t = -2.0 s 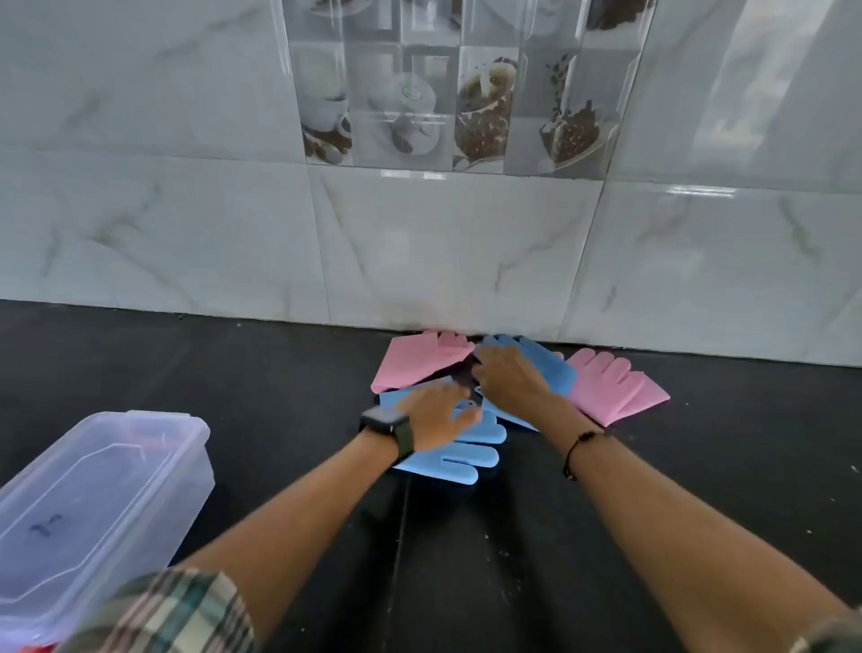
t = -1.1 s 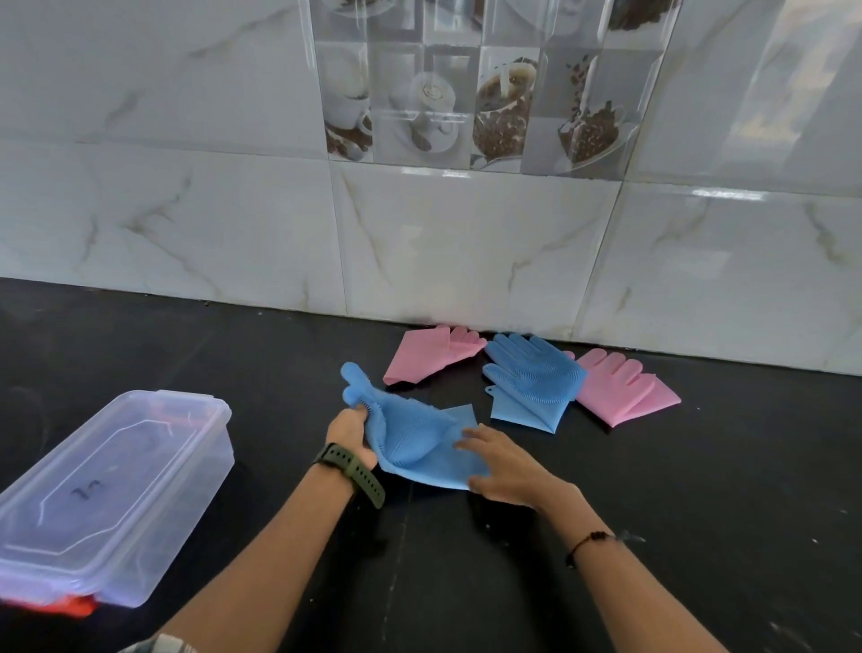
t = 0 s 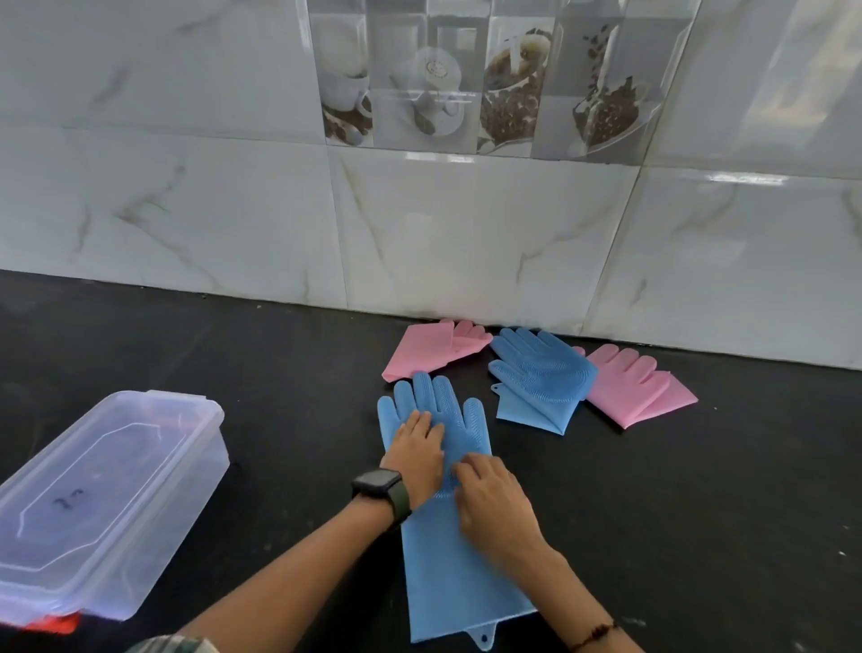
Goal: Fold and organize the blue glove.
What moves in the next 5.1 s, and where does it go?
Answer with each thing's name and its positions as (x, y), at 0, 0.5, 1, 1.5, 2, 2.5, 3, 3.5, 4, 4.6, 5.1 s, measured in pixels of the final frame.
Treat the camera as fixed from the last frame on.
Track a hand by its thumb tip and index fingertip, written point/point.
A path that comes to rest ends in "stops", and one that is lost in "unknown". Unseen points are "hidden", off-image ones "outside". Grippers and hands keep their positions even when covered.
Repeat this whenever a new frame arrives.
blue silicone glove: (447, 512) (446, 504) (446, 504) (446, 504) (446, 504) (452, 521) (449, 514) (451, 515) (444, 470) stops
blue silicone glove: (543, 376) (548, 350) (533, 361) (479, 460) (452, 499) (450, 508) (447, 505) (449, 506) (435, 419) stops
left hand: (437, 443)/(437, 415) (505, 390)/(516, 387) (517, 369)/(492, 354) (416, 364)/(395, 335) (392, 421)/(379, 404) (416, 502)/(394, 467) (389, 580)/(432, 551) (412, 633)/(427, 633) (415, 452)/(387, 421) (382, 520)/(399, 493) (394, 457)/(406, 462)
right hand: (460, 482)/(452, 460) (534, 383)/(535, 379) (553, 313)/(551, 328) (490, 399)/(477, 399) (476, 452)/(482, 445) (489, 509)/(507, 460) (525, 548)/(501, 486) (530, 592)/(516, 589) (486, 442)/(488, 449) (503, 465)/(492, 441) (494, 467)/(465, 455)

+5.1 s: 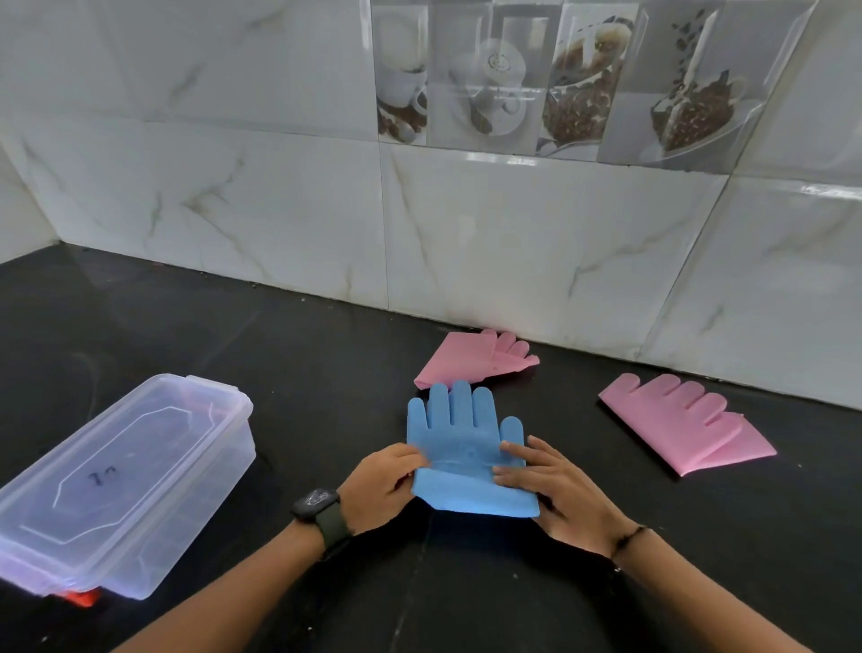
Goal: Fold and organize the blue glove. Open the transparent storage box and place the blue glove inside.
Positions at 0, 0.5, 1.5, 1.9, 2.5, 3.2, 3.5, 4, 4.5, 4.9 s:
blue silicone glove: (469, 490) (445, 439) (630, 611) (642, 626) outside outside stops
blue silicone glove: (462, 438) (445, 434) (630, 603) (643, 616) outside outside stops
transparent storage box with red latches: (137, 505) (137, 505) (137, 505) (137, 505) (165, 498) (321, 450) (397, 469) (396, 438) stops
transparent plastic lid: (113, 473) (113, 473) (113, 473) (113, 473) (128, 461) (314, 404) (396, 417) (399, 404) (400, 519) (386, 535)
left hand: (417, 472)/(429, 479) (428, 420)/(404, 428) (586, 580)/(542, 521) (611, 589)/(598, 518) outside (209, 433)/(198, 459) (302, 417)/(287, 435) (310, 409)/(301, 413) (231, 511)/(284, 496) (352, 541)/(368, 515)
right hand: (524, 499)/(493, 481) (491, 411)/(497, 408) (674, 557)/(693, 563) (646, 546)/(658, 504) (200, 376)/(217, 390) (385, 378)/(405, 385) (469, 409)/(484, 409) (466, 413)/(480, 401) (517, 497)/(476, 512) (560, 525)/(542, 519)

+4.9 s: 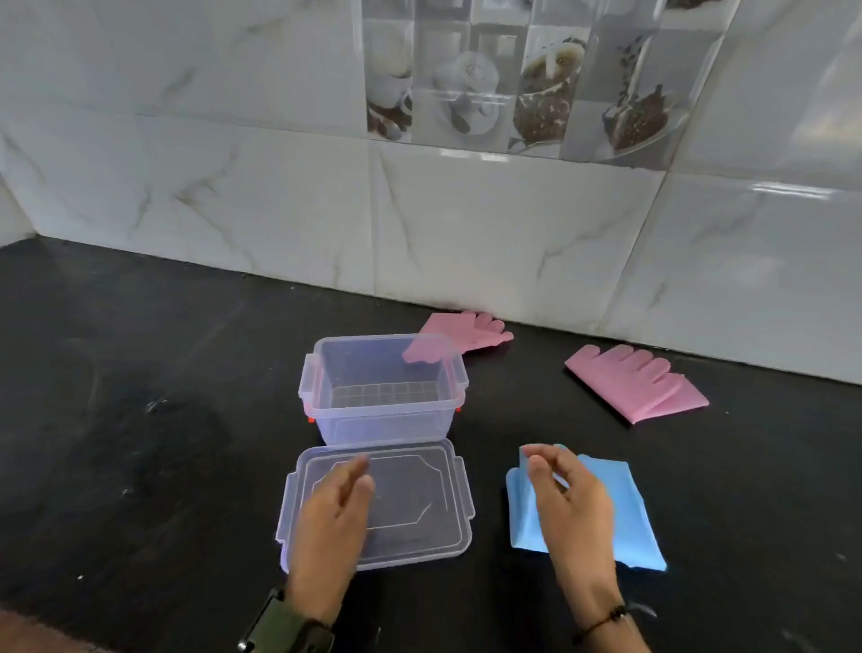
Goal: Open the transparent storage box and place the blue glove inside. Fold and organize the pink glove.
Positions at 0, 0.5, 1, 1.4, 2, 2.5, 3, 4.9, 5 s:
blue silicone glove: (617, 512) (588, 520) (476, 348) (383, 364) (431, 377) stops
blue silicone glove: (617, 512) (588, 517) (476, 345) (384, 362) hidden hidden hidden hidden hidden
pink silicone glove: (634, 382) (634, 382) (634, 382) (634, 382) (634, 382) (641, 366) (594, 380) (594, 428) (594, 428)
pink silicone glove: (458, 334) (458, 334) (458, 334) (458, 334) (458, 334) (458, 334) (458, 334) (464, 337) (480, 333)
left hand: (362, 473)/(375, 454) (562, 485)/(530, 483) (450, 337)/(450, 334) (360, 360)/(354, 352) (432, 323)/(431, 307) (639, 385)/(625, 395) (563, 391)/(549, 380) unknown
right hand: (534, 452)/(520, 449) (603, 502)/(622, 515) (499, 352)/(491, 344) (409, 368)/(422, 351) (565, 331)/(565, 345) (655, 395)/(649, 398) (628, 392)/(621, 384) (461, 323)/(470, 320) (487, 314)/(481, 320)

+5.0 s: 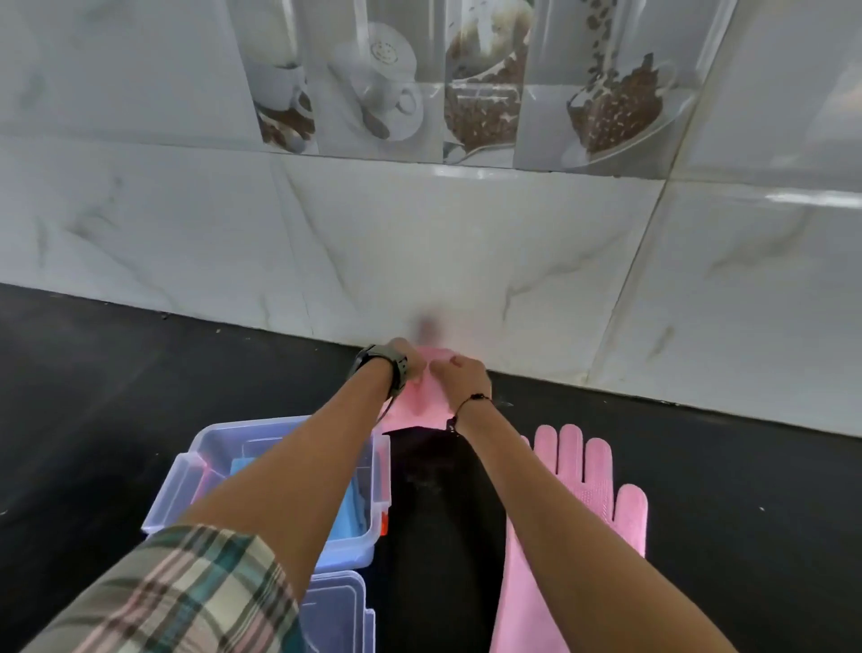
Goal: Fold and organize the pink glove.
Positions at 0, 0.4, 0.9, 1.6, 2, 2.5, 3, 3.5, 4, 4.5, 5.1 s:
pink silicone glove: (572, 532) (572, 532) (572, 532) (572, 532) (572, 532) (572, 532) (572, 532) (556, 601) (554, 611) (557, 633) outside
pink silicone glove: (424, 397) (617, 460) (577, 603) (583, 595) (693, 517) (579, 586) (551, 597) (564, 633) (562, 647) outside outside
left hand: (409, 364)/(398, 362) (584, 415)/(607, 413) (517, 551)/(494, 524) (597, 506)/(583, 474) (649, 442)/(663, 439) (545, 475)/(541, 481) (533, 501)/(525, 466) (492, 594)/(489, 584) (477, 624)/(489, 587) outside/(491, 649) outside
right hand: (435, 370)/(430, 375) (608, 485)/(607, 497) outside (565, 552)/(545, 538) (624, 577)/(600, 530) (506, 633)/(509, 588) (546, 631)/(559, 612) outside outside outside outside

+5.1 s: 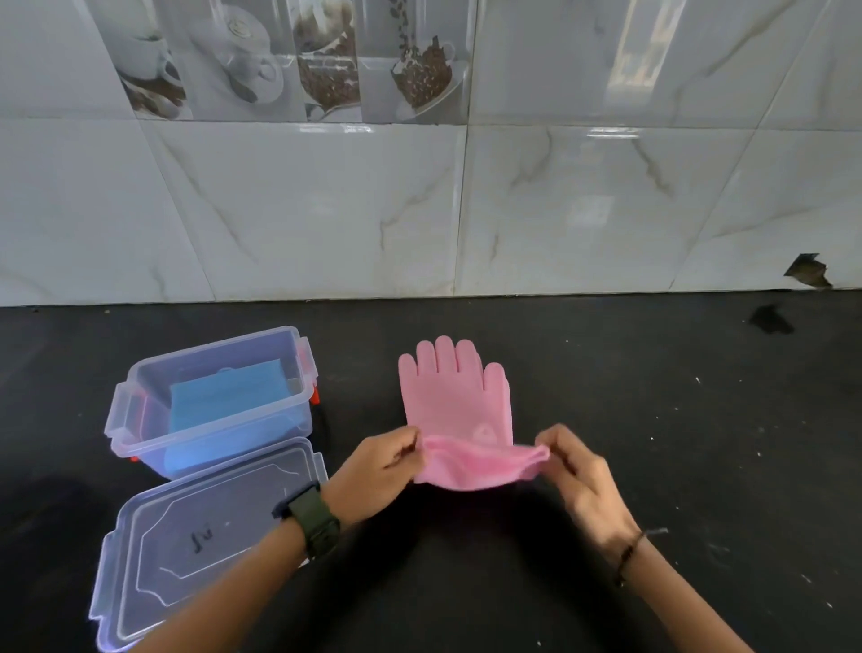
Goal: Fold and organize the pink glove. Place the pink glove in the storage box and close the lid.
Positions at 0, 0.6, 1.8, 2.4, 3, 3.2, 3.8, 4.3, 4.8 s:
pink silicone glove: (471, 464) (462, 432) (449, 373) (462, 369) (207, 362) (210, 378) (204, 383) stops
pink silicone glove: (458, 404) (450, 383) (448, 373) (461, 367) (210, 359) (211, 374) hidden hidden hidden
transparent plastic lid: (209, 541) (209, 541) (209, 541) (209, 541) (209, 541) (209, 541) (209, 541) (216, 521) (219, 363)
left hand: (422, 449)/(423, 464) (422, 422)/(429, 408) (423, 367)/(401, 378) (443, 363)/(436, 377) (169, 372)/(156, 379) (174, 388)/(160, 374) (84, 481)/(130, 438) (85, 568)/(104, 577) (108, 341)/(133, 373)
right hand: (540, 455)/(532, 461) (504, 406)/(501, 394) (483, 347)/(490, 358) (476, 360)/(490, 364) (231, 357)/(260, 349) (244, 371)/(270, 348) (279, 407)/(254, 387) (327, 488)/(307, 489) (288, 322)/(309, 335)

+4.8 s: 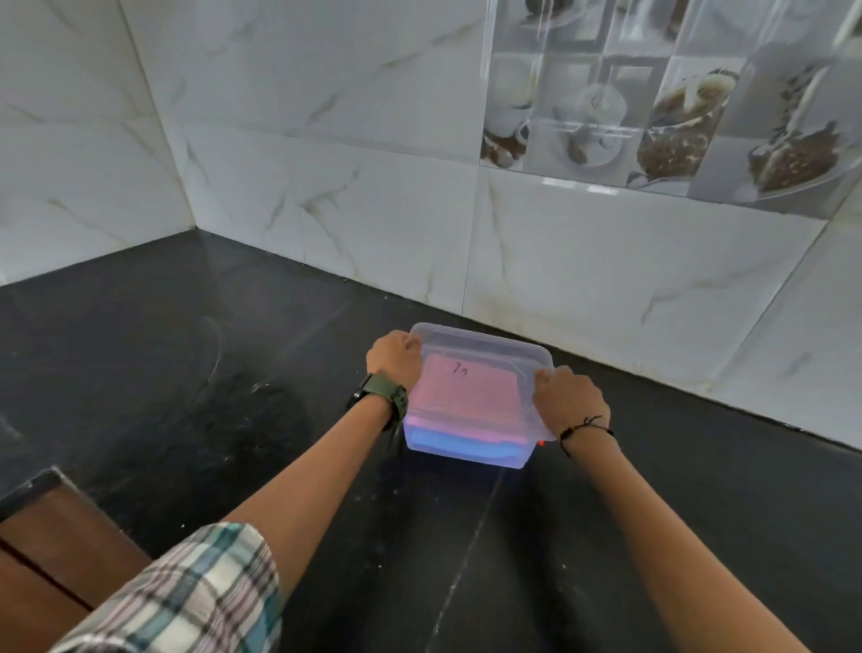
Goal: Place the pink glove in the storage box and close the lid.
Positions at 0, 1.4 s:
pink silicone glove: (467, 393) (653, 381)
transparent storage box with red latches: (471, 420) (650, 404)
transparent plastic lid: (477, 381) (654, 380)
left hand: (411, 333)/(414, 361) (592, 329)/(584, 353)
right hand: (544, 368)/(552, 385) (738, 372)/(734, 392)

